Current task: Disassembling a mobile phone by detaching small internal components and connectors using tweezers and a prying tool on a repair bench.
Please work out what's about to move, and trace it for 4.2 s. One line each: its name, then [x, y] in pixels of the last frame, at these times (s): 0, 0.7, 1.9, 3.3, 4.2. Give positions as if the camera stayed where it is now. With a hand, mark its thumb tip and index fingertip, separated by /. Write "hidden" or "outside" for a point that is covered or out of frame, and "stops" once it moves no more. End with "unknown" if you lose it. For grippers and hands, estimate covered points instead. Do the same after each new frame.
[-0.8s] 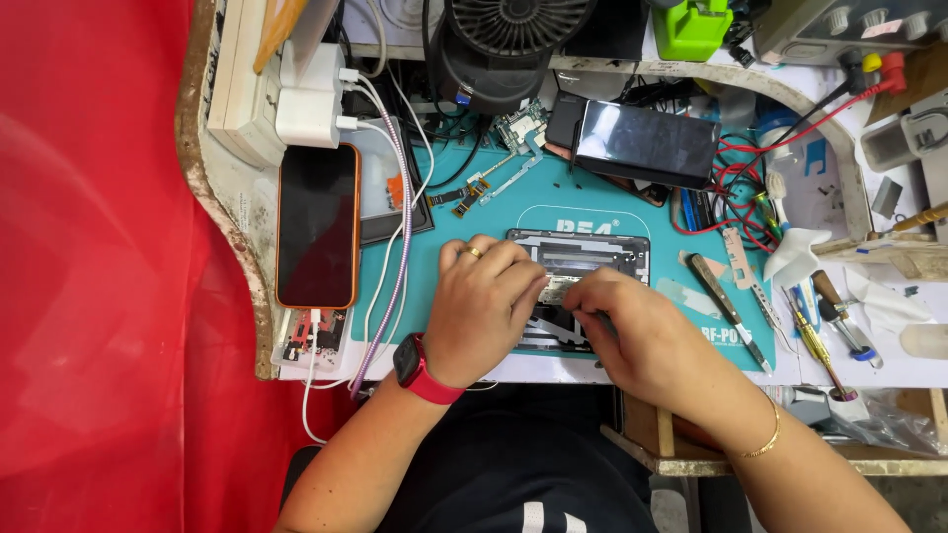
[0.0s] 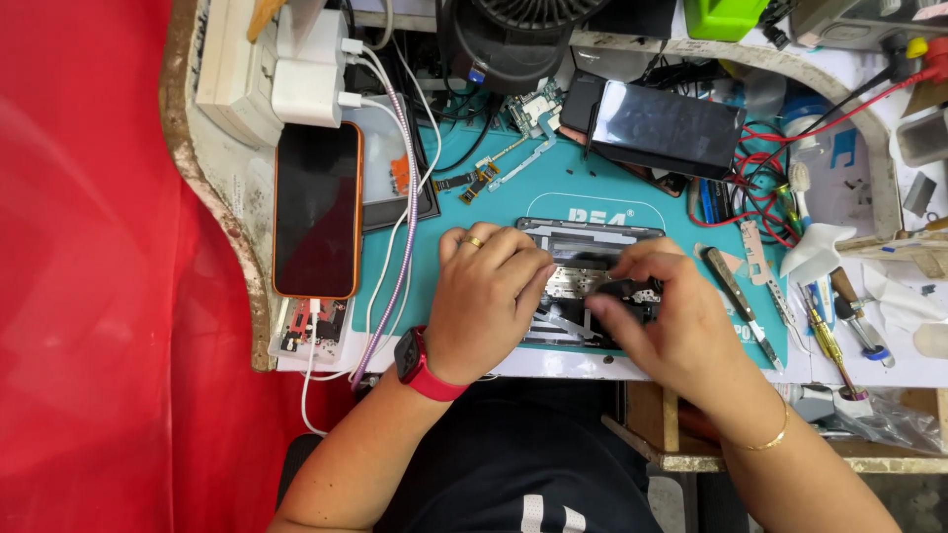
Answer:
dark-handled tweezers: [738, 302] [738, 302] [738, 302] [738, 302] [689, 248]
left hand: [548, 266]/[548, 269] [558, 280]/[559, 285] [567, 297]/[568, 293] [564, 292]/[563, 294] [447, 241]/[449, 239]
right hand: [596, 306]/[627, 285] [605, 305]/[623, 287] [622, 305]/[633, 286] [610, 309]/[633, 287] [683, 260]/[742, 246]

